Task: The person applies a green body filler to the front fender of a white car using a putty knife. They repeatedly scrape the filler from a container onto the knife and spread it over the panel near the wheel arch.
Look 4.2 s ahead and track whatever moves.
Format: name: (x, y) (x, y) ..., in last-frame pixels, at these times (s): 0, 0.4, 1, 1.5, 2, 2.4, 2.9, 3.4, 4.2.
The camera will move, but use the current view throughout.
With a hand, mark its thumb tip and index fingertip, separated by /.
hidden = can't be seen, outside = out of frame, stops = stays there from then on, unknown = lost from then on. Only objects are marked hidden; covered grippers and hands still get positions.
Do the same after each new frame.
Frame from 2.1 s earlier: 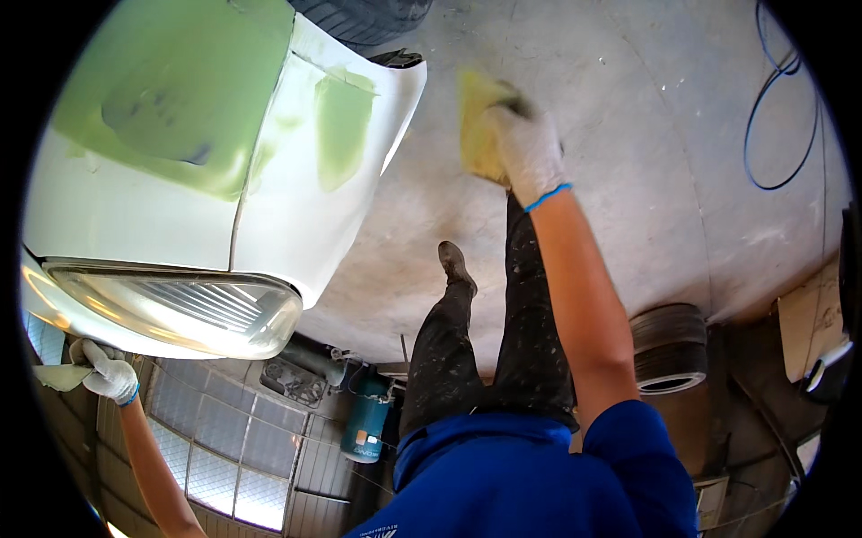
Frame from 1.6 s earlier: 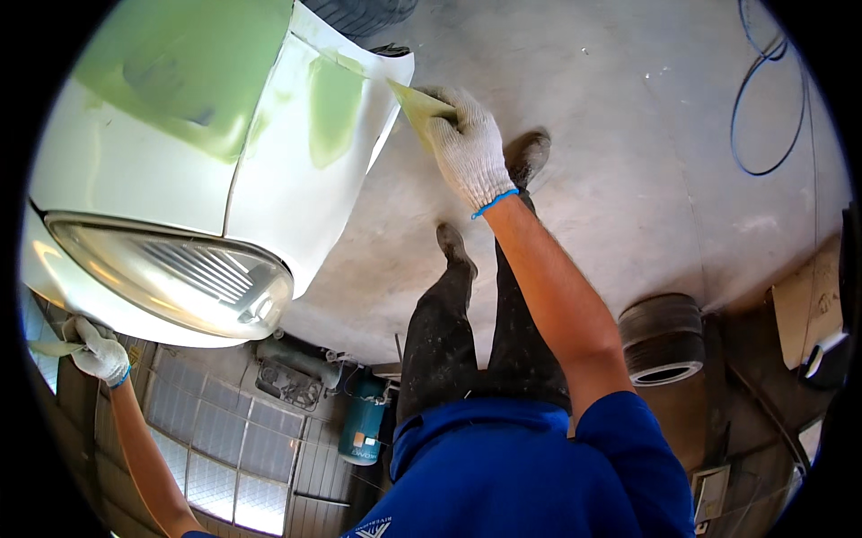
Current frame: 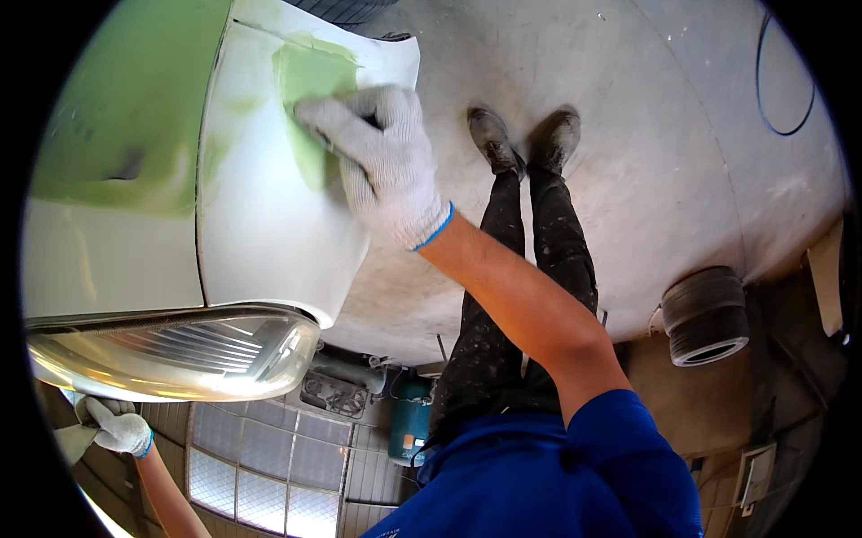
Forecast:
triangular putty knife with handle: (75, 440) (71, 433) (436, 320) (625, 197) (477, 40) (406, 46) (417, 38) (437, 24) (441, 19)
flat rectangular filler spreader: (330, 114) (383, 201) (604, 133) (739, 129) outside outside (442, 19) outside hidden
left hand: (87, 393)/(100, 405) (86, 386)/(97, 397) (487, 356)/(468, 339) (672, 249)/(650, 247) (523, 57)/(520, 66) (470, 56)/(465, 53) (477, 51)/(472, 49) (490, 50)/(479, 47) (499, 43)/(466, 34)
right hand: (346, 148)/(306, 127) (402, 225)/(370, 209) (653, 150)/(597, 98) (768, 129)/(727, 120) outside outside (460, 1)/(416, 25) outside/(417, 31) outside/(353, 24)

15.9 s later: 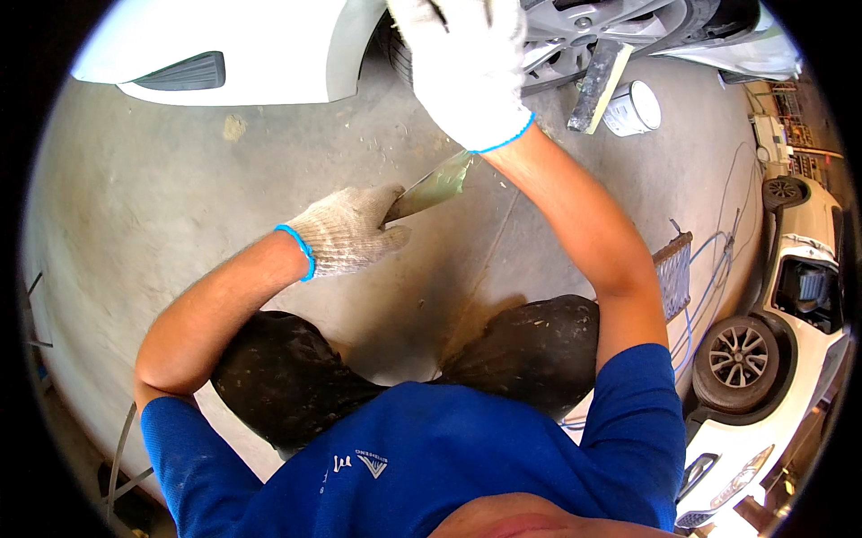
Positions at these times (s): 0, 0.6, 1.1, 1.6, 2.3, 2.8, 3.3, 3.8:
triangular putty knife with handle: (431, 190) (426, 190) (430, 187) (343, 256) hidden outside outside (803, 202)
flat rectangular filler spreader: hidden hidden (414, 26) (707, 254) hidden outside (615, 532) (642, 520)
left hand: (405, 233)/(390, 209) (403, 233)/(388, 209) (396, 227)/(389, 204) (348, 328)/(332, 317) unknown

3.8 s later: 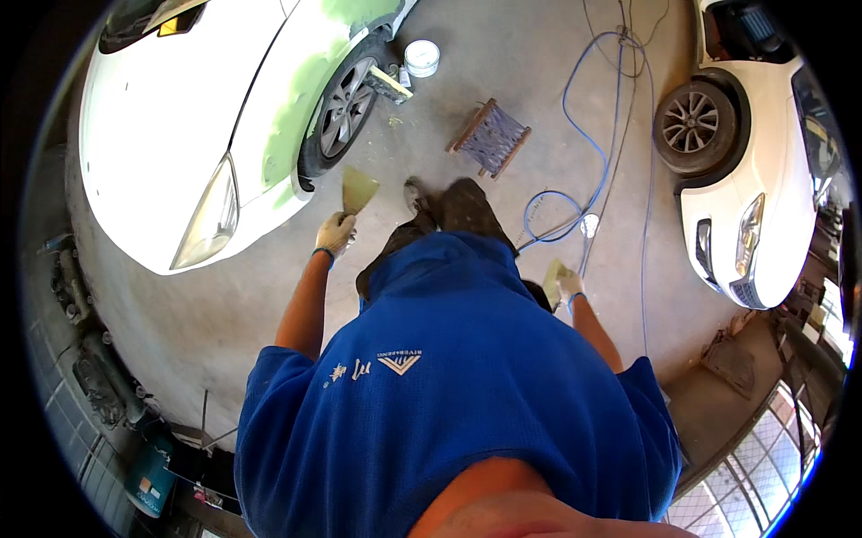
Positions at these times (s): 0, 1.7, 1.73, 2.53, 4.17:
triangular putty knife with handle: (356, 191) (406, 102) (403, 107) (416, 133) (415, 88)
flat rectangular filler spreader: (555, 282) (574, 43) (566, 44) (442, 92) (436, 75)
left hand: (352, 218)/(351, 222) (418, 116)/(417, 126) (415, 121)/(413, 131) (414, 146)/(407, 152) (414, 82)/(420, 72)
right hand: (555, 275)/(557, 271) (564, 33)/(566, 35) (559, 33)/(561, 36) (442, 88)/(440, 89) (432, 66)/(423, 71)

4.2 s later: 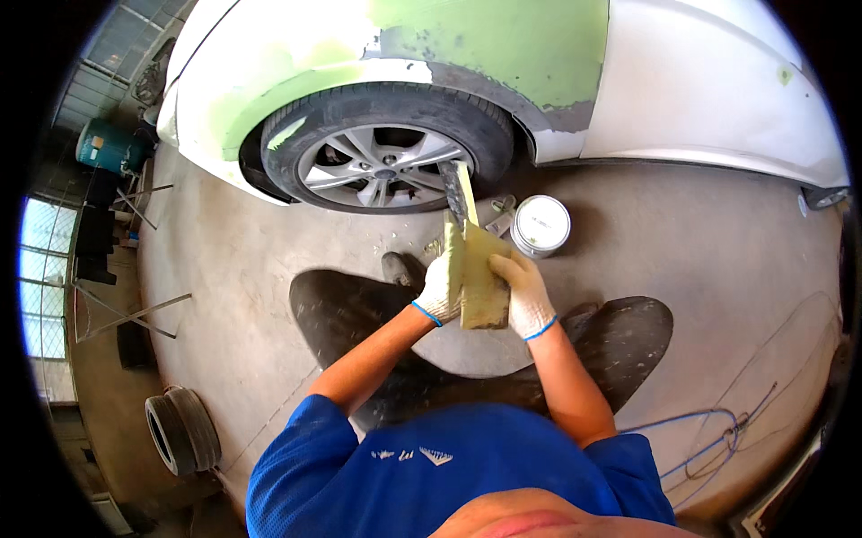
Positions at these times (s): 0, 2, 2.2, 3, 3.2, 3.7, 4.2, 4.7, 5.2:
triangular putty knife with handle: (453, 256) (433, 301) (444, 333) (405, 358) (401, 367) (404, 353) (431, 362) (438, 356) (409, 346)
flat rectangular filler spreader: (485, 276) (462, 324) (458, 343) (449, 360) (449, 363) (430, 376) (463, 364) (458, 359) (463, 365)
left hand: (463, 247)/(487, 245) (471, 339)/(490, 325) (499, 370)/(511, 339) (475, 392)/(487, 365) (469, 398)/(483, 373) (474, 393)/(490, 371) (477, 381)/(494, 364) (464, 355)/(494, 350) (473, 363)/(502, 360)
right hand: (496, 257)/(483, 247) (464, 306)/(456, 288) (463, 322)/(455, 307) (457, 339)/(452, 324) (455, 342)/(448, 327) (432, 354)/(430, 343) (463, 339)/(457, 325) (468, 338)/(464, 322) (468, 338)/(464, 327)

